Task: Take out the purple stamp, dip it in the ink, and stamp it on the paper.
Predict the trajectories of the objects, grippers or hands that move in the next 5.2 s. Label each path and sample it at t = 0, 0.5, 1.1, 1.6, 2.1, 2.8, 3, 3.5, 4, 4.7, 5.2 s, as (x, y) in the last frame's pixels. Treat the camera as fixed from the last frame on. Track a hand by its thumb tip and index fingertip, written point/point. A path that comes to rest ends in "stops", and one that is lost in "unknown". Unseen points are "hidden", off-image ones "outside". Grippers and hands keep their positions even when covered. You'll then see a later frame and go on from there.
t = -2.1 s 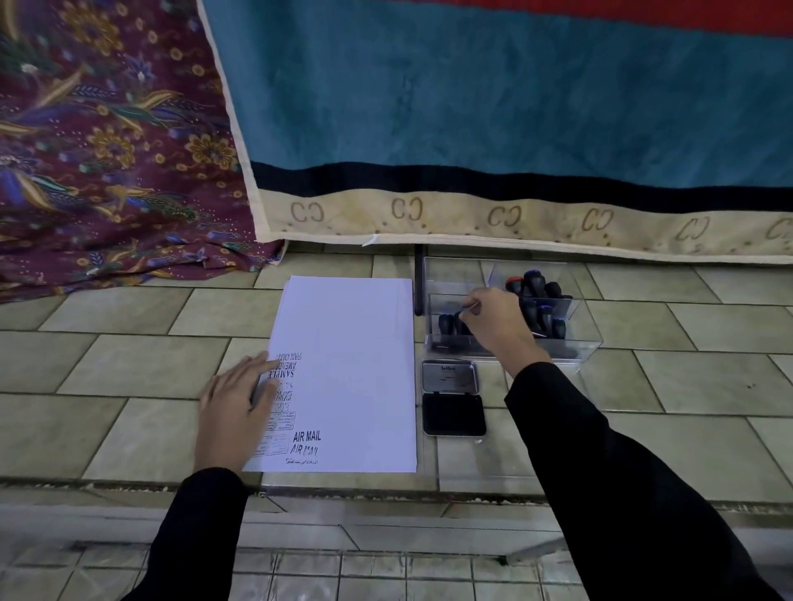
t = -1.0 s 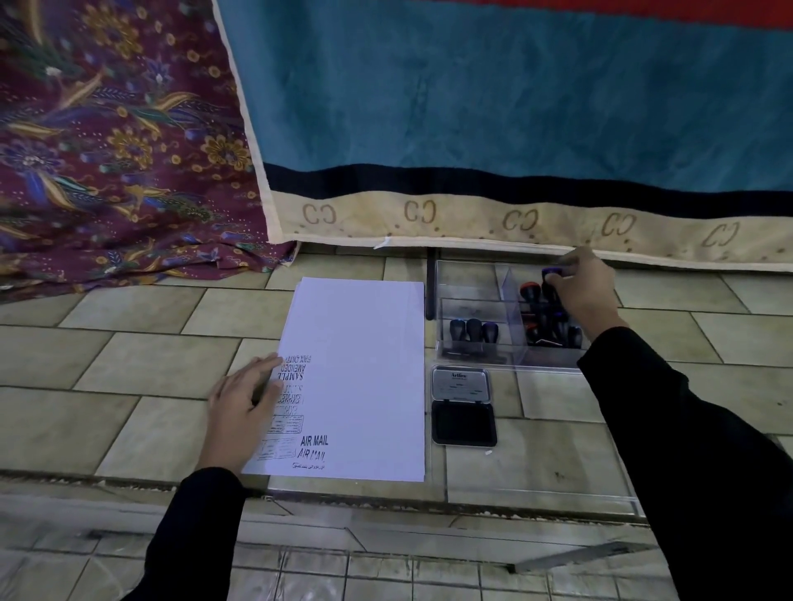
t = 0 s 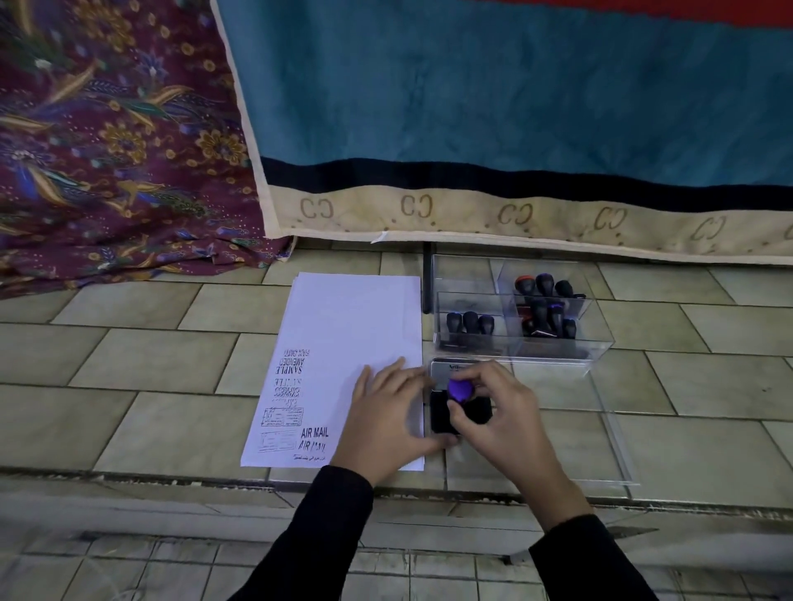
purple-topped rubber stamp: (461, 397) (457, 389) (313, 408) (375, 369) (464, 391) (464, 399) (434, 389) (314, 397) (313, 397) (380, 332) (478, 306)
left hand: (460, 438)/(439, 374) (346, 364)/(341, 340) (285, 369)/(285, 350) (282, 365)/(281, 344) (440, 424)/(422, 365) (435, 405)/(417, 359) (315, 357)/(316, 337) (285, 369)/(287, 348) (285, 370)/(287, 349) (283, 367)/(287, 347) (279, 366)/(287, 345)
right hand: (453, 403)/(454, 381) (443, 397)/(448, 373) (309, 408)/(305, 386) (372, 369)/(376, 336) (456, 393)/(459, 368) (455, 407)/(455, 377) (426, 392)/(431, 364) (309, 396)/(306, 371) (308, 392)/(304, 379) (381, 334)/(389, 303) (475, 299)/(477, 288)

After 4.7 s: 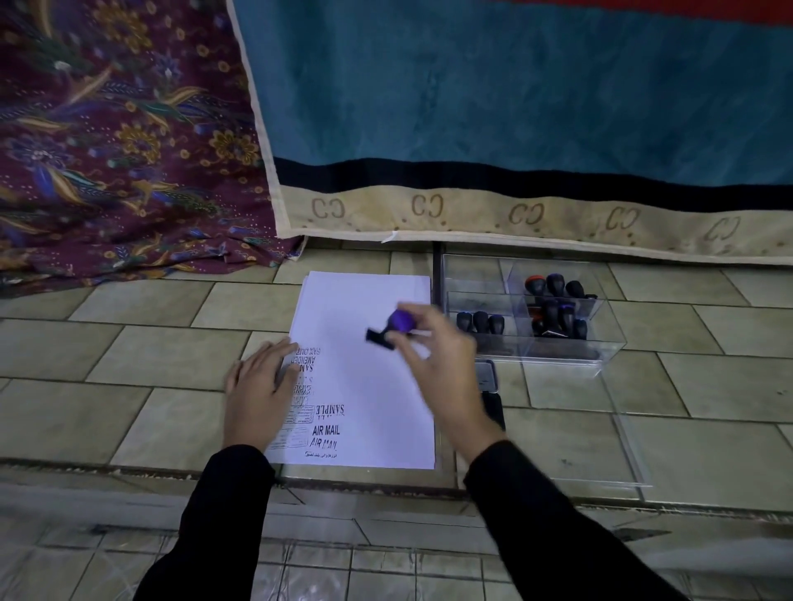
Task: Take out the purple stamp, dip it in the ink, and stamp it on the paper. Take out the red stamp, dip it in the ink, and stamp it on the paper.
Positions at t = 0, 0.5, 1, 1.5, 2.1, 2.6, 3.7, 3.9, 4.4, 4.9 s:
purple-topped rubber stamp: (393, 331) (489, 305) (486, 310) (492, 314) stops
red-topped rubber stamp: (535, 288) (535, 288) (535, 288) (540, 284) (538, 281) (537, 288) (553, 262) (515, 293) (485, 389) (486, 396)
left hand: (294, 365)/(299, 345) (291, 364)/(298, 343) (290, 366)/(298, 343) (290, 365)/(298, 343) (280, 366)/(292, 340) (288, 358)/(292, 339) (292, 354)/(297, 335) (345, 355)/(339, 330) (472, 431)/(448, 367) (470, 431)/(449, 376)
right hand: (393, 333)/(401, 302) (486, 299)/(488, 288) (487, 304)/(484, 295) (542, 274)/(540, 269) (538, 275)/(544, 273) (543, 275)/(546, 268) (560, 245)/(566, 238) (513, 290)/(519, 270) (471, 396)/(473, 372) (468, 402)/(468, 369)

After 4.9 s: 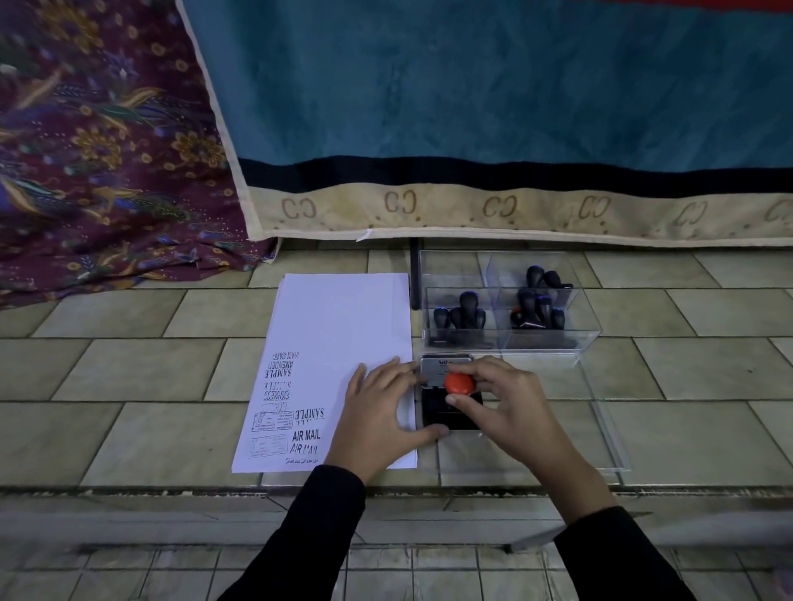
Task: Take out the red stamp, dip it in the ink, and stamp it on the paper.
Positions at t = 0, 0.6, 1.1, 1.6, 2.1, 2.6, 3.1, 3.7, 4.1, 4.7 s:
red-topped rubber stamp: (458, 393) (460, 394) (465, 399) (446, 392) (446, 393) (333, 377) (307, 384) (366, 350) (462, 381) (455, 386)
left hand: (451, 427)/(429, 372) (451, 425)/(429, 371) (450, 425)/(429, 372) (451, 424)/(429, 370) (429, 386)/(414, 352) (262, 361)/(267, 347) (265, 365)/(268, 349) (243, 350)/(247, 335) (460, 432)/(437, 369) (454, 426)/(432, 377)
right hand: (447, 399)/(446, 365) (444, 399)/(443, 367) (449, 405)/(446, 372) (433, 394)/(430, 360) (432, 398)/(429, 363) (317, 376)/(321, 347) (294, 384)/(300, 358) (356, 348)/(362, 326) (449, 386)/(450, 362) (441, 391)/(441, 369)

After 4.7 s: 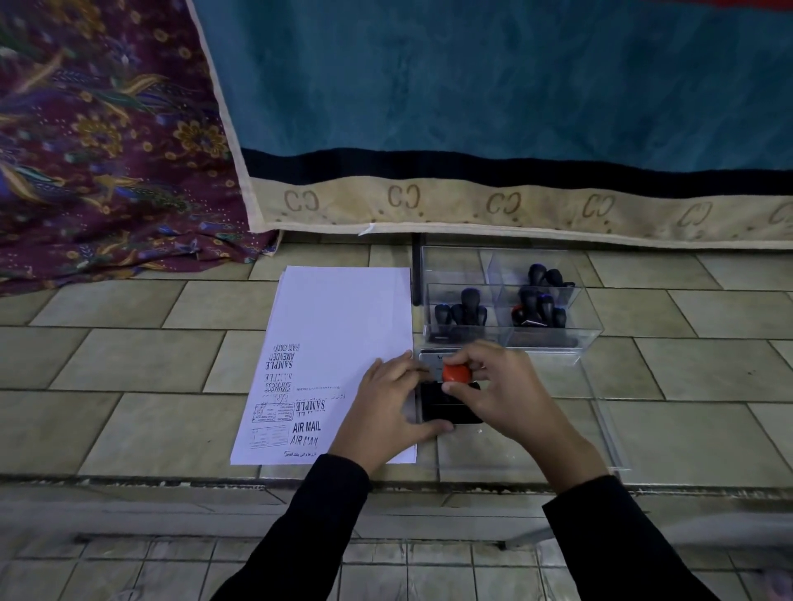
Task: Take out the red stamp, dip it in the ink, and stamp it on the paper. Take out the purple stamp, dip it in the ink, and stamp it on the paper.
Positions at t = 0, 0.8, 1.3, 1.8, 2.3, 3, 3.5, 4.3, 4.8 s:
red-topped rubber stamp: (456, 382) (460, 387) (453, 381) (315, 360) (313, 365) (313, 367) (313, 366) (464, 254) (448, 273)
left hand: (455, 422)/(433, 373) (454, 424)/(437, 372) (342, 325)/(355, 311) (271, 353)/(273, 335) stops
right hand: (442, 387)/(443, 365) (444, 396)/(441, 368) (438, 387)/(436, 361) (312, 357)/(307, 333) (311, 363)/(306, 341) (308, 370)/(306, 344) (311, 371)/(308, 345) (468, 245)/(470, 237) (458, 261)/(452, 262)

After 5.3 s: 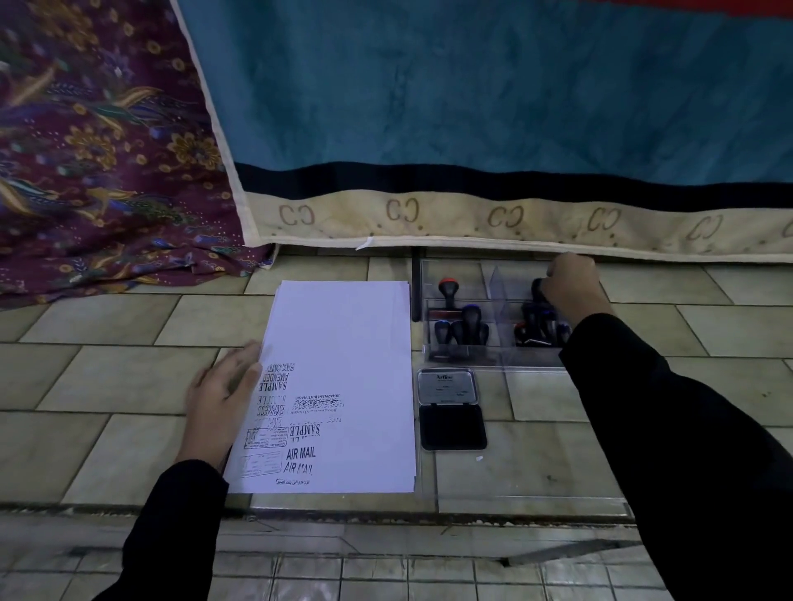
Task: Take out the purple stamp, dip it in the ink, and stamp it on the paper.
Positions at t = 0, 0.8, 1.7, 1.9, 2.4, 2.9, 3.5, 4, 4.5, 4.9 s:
purple-topped rubber stamp: (541, 289) (531, 275) (453, 417) (452, 418) (452, 416) (423, 384) (296, 378) (361, 354) (452, 410) (452, 421)
left hand: (260, 366)/(266, 344) (462, 449)/(426, 376) (457, 450)/(425, 383) (459, 448)/(426, 383) (460, 452)/(427, 382) (312, 354)/(322, 336) (260, 373)/(267, 357) (263, 363)/(268, 349) (453, 448)/(425, 376) (451, 450)/(426, 383)
right hand: (553, 283)/(554, 286) (529, 263)/(538, 249) (441, 418)/(439, 387) (442, 420)/(435, 389) (439, 418)/(435, 389) (421, 383)/(421, 347) (296, 373)/(295, 355) (364, 347)/(364, 324) (443, 412)/(441, 388) (441, 425)/(440, 401)

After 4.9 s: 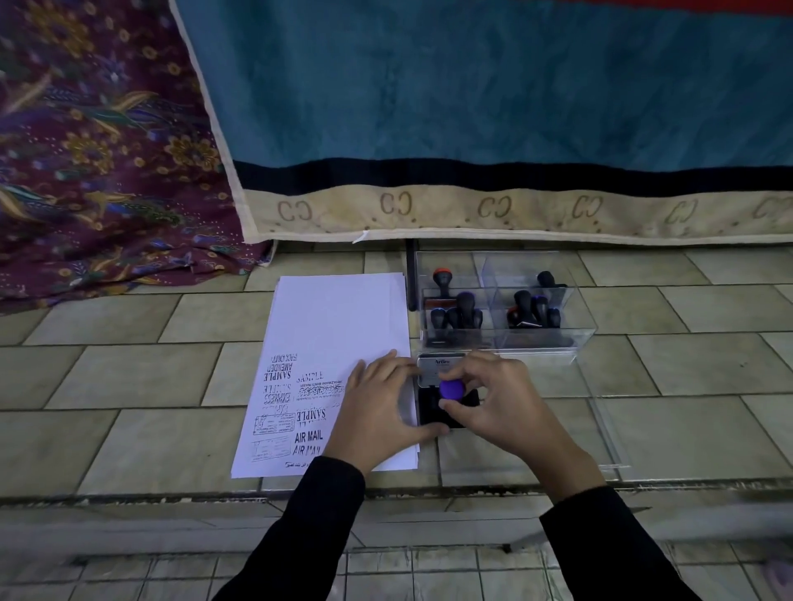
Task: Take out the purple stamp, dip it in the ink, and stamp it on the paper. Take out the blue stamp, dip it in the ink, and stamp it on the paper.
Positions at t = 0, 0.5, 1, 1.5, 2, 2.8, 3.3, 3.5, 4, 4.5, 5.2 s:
purple-topped rubber stamp: (452, 395) (453, 396) (318, 352) (305, 357) (303, 356) (447, 244) (464, 274) (464, 277) stops
blue-topped rubber stamp: (546, 280) (546, 280) (546, 280) (546, 280) (546, 280) (546, 280) (546, 280) (546, 280) hidden hidden (490, 280)
left hand: (451, 427)/(425, 367) (445, 424)/(422, 360) (262, 365)/(264, 344) (263, 364)/(265, 343) (263, 366)/(266, 346) (264, 367)/(265, 345) (263, 366)/(265, 343) (266, 365)/(267, 344) (264, 367)/(265, 346) (262, 365)/(267, 345) (265, 350)/(258, 342)
right hand: (442, 403)/(440, 380) (440, 402)/(439, 376) (314, 353)/(313, 327) (300, 355)/(299, 338) (302, 356)/(296, 336) (444, 238)/(451, 225) (463, 262)/(467, 258) (468, 267)/(470, 267) (533, 249)/(526, 245) (532, 273)/(534, 269) (484, 270)/(489, 259)

